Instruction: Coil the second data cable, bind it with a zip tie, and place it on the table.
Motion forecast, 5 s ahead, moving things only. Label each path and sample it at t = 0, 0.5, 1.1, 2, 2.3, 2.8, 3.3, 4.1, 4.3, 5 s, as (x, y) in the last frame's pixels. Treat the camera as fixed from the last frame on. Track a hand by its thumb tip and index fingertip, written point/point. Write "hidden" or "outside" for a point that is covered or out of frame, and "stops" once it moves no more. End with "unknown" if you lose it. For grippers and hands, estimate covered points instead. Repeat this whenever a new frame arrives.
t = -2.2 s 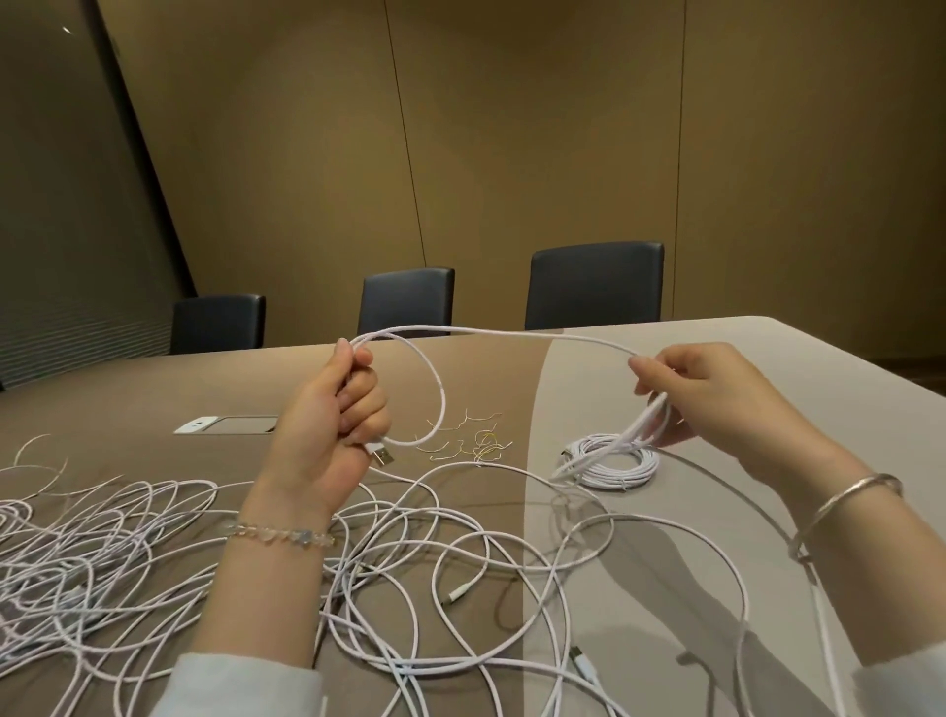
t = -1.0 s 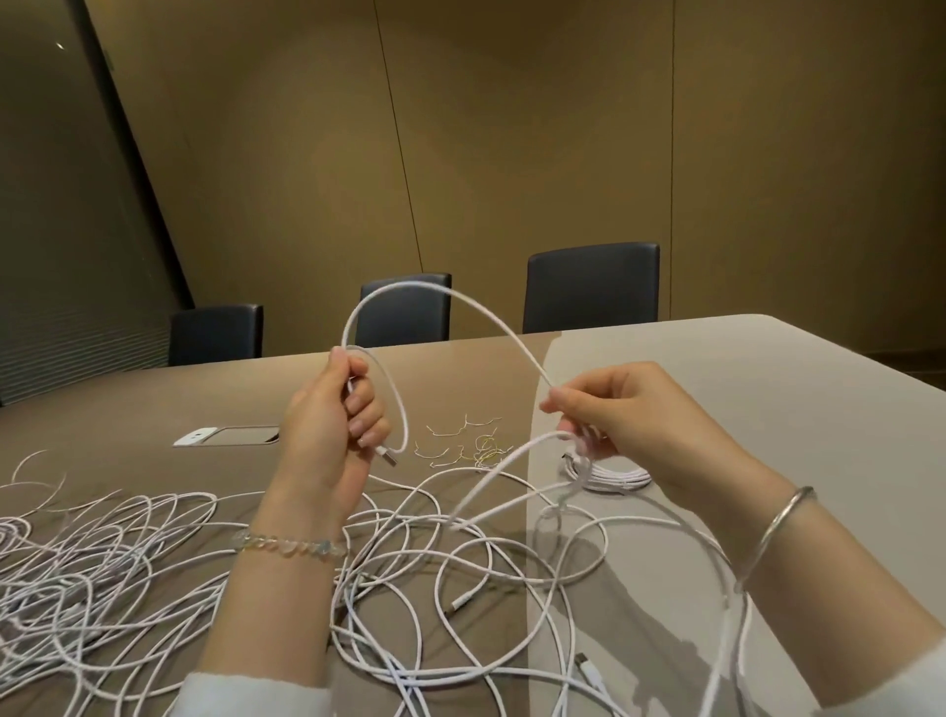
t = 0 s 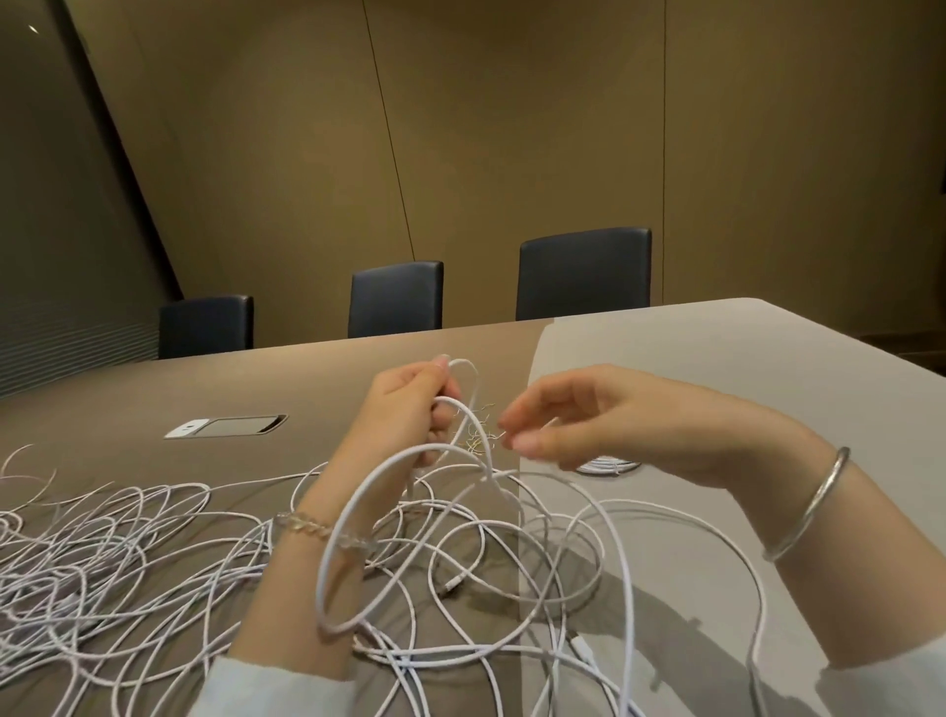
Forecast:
white USB data cable: (466, 411) (413, 384) (416, 387) (427, 413) (379, 372) (351, 363) (428, 382) (368, 305) (480, 351) (499, 406)
left hand: (447, 357)/(454, 398) (378, 340)/(384, 384) (384, 341)/(375, 374) (388, 351)/(377, 386) (319, 325)/(320, 356) (282, 328)/(300, 349) (414, 325)/(431, 378) (428, 298)/(417, 361) (495, 346)/(483, 407) (487, 360)/(483, 419)
right hand: (506, 446)/(496, 437) (617, 417)/(602, 433) (526, 467)/(523, 442) (543, 394)/(546, 410) (477, 485)/(468, 471) (507, 392)/(510, 396) (448, 447)/(434, 429) (532, 390)/(518, 405) (558, 341)/(543, 356) (492, 402)/(486, 343)

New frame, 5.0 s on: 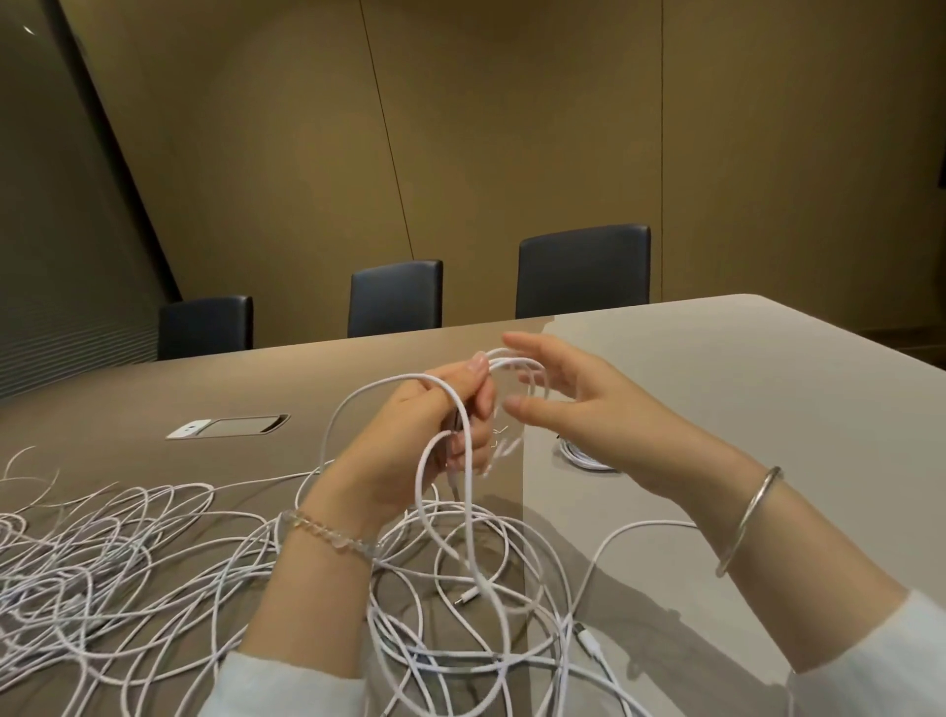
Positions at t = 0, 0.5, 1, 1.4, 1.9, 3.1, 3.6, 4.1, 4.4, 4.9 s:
white USB data cable: (506, 402) (530, 409) (527, 428) (475, 393) (328, 364) (474, 401) (483, 397) (455, 377) (406, 342) (466, 439)
left hand: (492, 356)/(489, 415) (491, 414)/(510, 445) (529, 373)/(506, 332) (434, 328)/(404, 384) (263, 332)/(262, 373) (442, 380)/(419, 397) (453, 328)/(436, 361) (384, 302)/(407, 342) (317, 281)/(349, 316) (455, 368)/(457, 411)
right hand: (497, 398)/(491, 340) (547, 331)/(542, 377) (524, 348)/(529, 399) (510, 397)/(512, 359) (494, 515)/(464, 520) (511, 352)/(491, 381) (484, 383)/(497, 347) (513, 344)/(469, 370) (466, 471)/(438, 445) (512, 370)/(497, 382)

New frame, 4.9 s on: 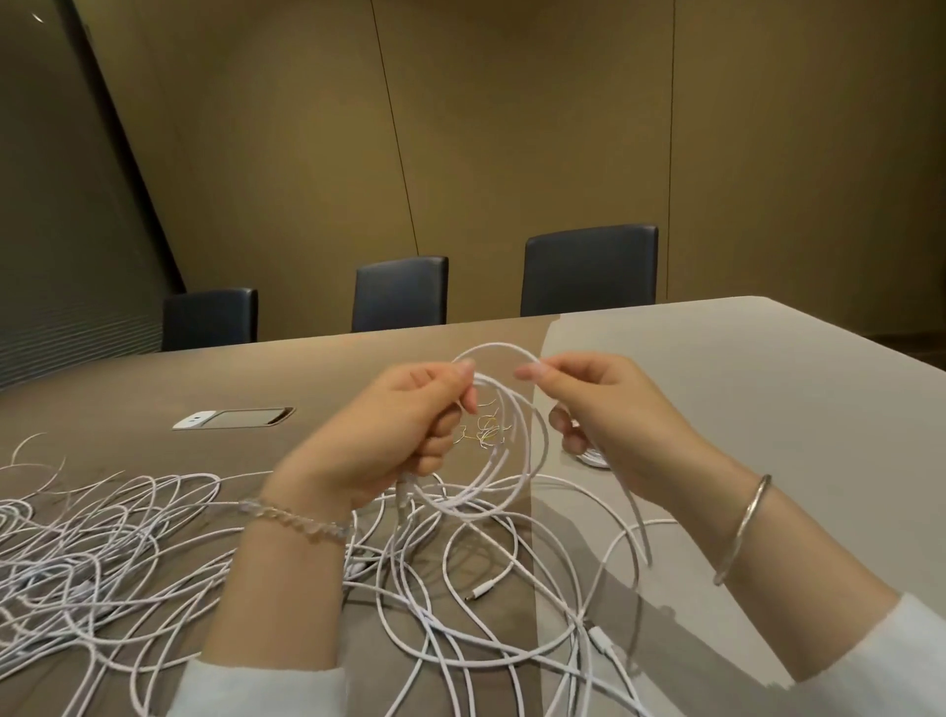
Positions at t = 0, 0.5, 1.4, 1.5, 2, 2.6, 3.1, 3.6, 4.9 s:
white USB data cable: (480, 433) (484, 422) (525, 422) (530, 415) (524, 407) (508, 406) (414, 343) (258, 392) (551, 410)
left hand: (471, 362)/(472, 405) (468, 348)/(484, 389) (469, 378)/(507, 407) (464, 450)/(487, 466) (394, 414)/(373, 444) (495, 338)/(490, 382) (366, 268)/(339, 314) (186, 341)/(161, 384) (512, 345)/(527, 389)
right hand: (527, 365)/(512, 377) (498, 413)/(507, 370) (545, 346)/(560, 405) (551, 345)/(566, 402) (548, 323)/(553, 386) (530, 320)/(504, 390) (384, 557)/(383, 524) (476, 411)/(465, 416) (553, 352)/(547, 358)

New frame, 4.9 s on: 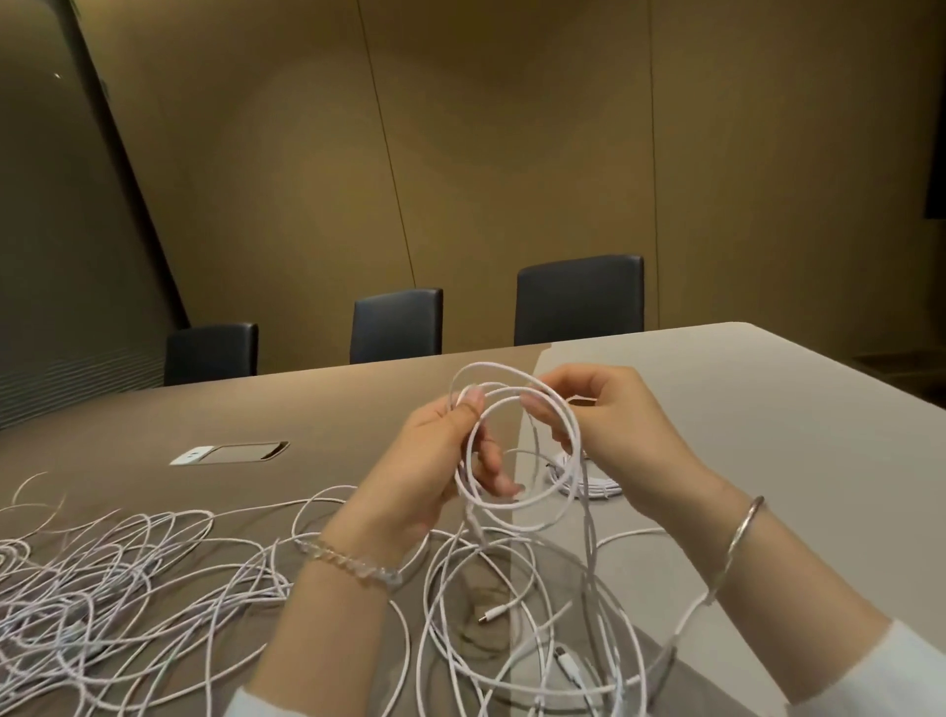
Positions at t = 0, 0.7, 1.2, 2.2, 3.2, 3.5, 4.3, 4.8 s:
white USB data cable: (516, 448) (513, 455) (494, 461) (464, 447) (394, 414) (363, 413) (439, 395) (400, 381)
left hand: (480, 388)/(494, 429) (483, 392)/(482, 430) (468, 379)/(449, 423) (424, 384)/(444, 408) (333, 365)/(362, 384) (298, 372)/(329, 388) (373, 338)/(402, 363) (325, 332)/(356, 356)
right hand: (516, 394)/(510, 400) (502, 429)/(506, 384) (487, 448)/(484, 409) (534, 444)/(518, 436) (543, 420)/(527, 427) (612, 365)/(595, 373) (519, 466)/(506, 483) (552, 496)/(554, 514)

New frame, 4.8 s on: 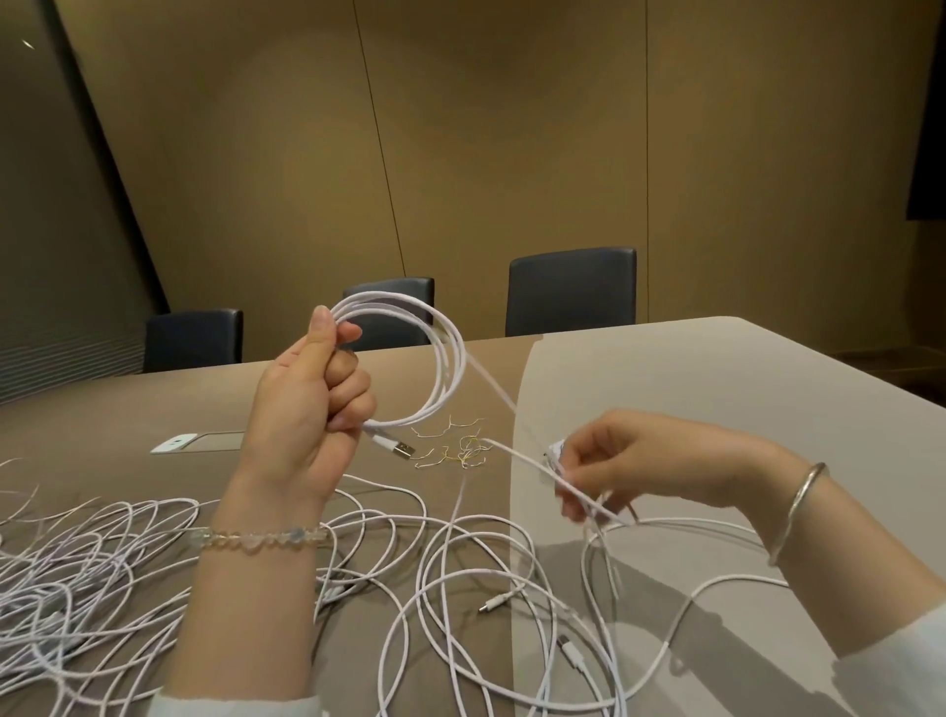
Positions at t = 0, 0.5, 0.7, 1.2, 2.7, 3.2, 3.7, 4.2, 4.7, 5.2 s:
white USB data cable: (401, 361) (433, 370) (491, 392) (477, 425) (485, 448) (438, 400) (442, 374) (468, 425) (493, 423) (493, 440)
left hand: (322, 308)/(355, 334) (394, 311)/(415, 359) (487, 349)/(487, 394) (450, 344)/(458, 394) (471, 358)/(478, 405) (396, 332)/(405, 365) (384, 304)/(399, 340) (442, 349)/(437, 385) (468, 343)/(464, 401) (483, 362)/(480, 407)
right hand: (557, 481)/(558, 500) (490, 471)/(498, 476) (475, 468)/(477, 458) (512, 473)/(521, 397) (483, 396)/(480, 395) (530, 410)/(509, 404) (422, 520)/(412, 510) (516, 427)/(516, 460) (536, 415)/(515, 421) (523, 429)/(501, 437)

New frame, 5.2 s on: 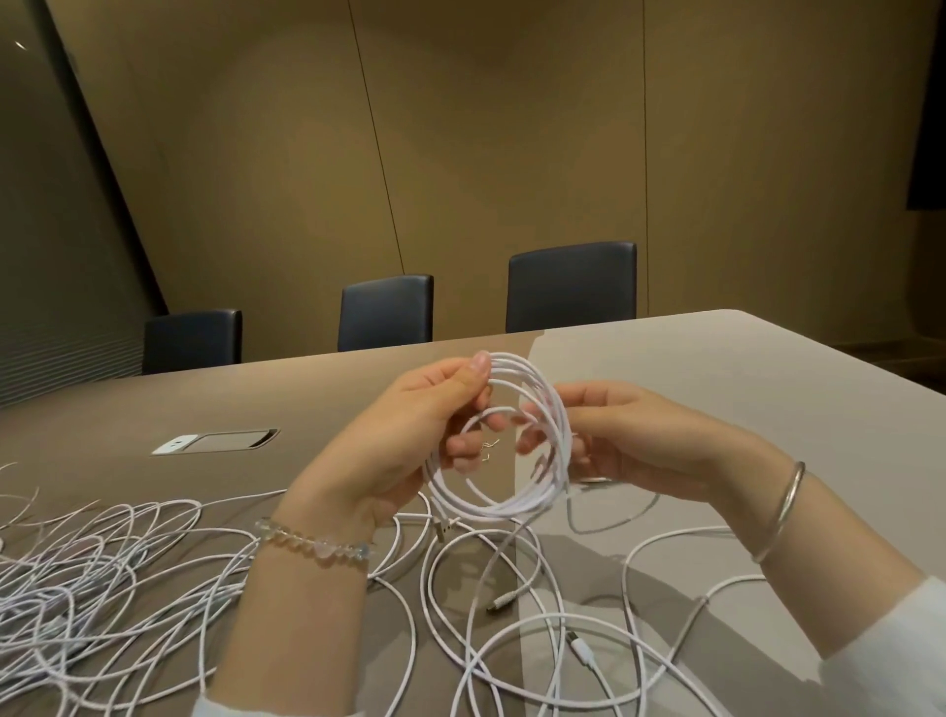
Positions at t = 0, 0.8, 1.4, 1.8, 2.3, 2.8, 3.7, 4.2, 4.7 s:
white USB data cable: (501, 436) (472, 433) (460, 423) (404, 382) (376, 372) (446, 388) (517, 428) (513, 422) (517, 451)
left hand: (490, 357)/(488, 402) (456, 361)/(473, 397) (429, 330)/(430, 397) (332, 305)/(357, 359) (298, 310)/(338, 357) (402, 312)/(421, 366) (508, 356)/(510, 399) (483, 321)/(507, 368) (499, 362)/(492, 428)
right hand: (531, 424)/(508, 433) (536, 393)/(523, 412) (507, 429)/(516, 448) (562, 441)/(580, 404) (503, 442)/(511, 448) (493, 404)/(481, 384) (539, 365)/(518, 358) (497, 393)/(490, 350) (521, 399)/(489, 376)

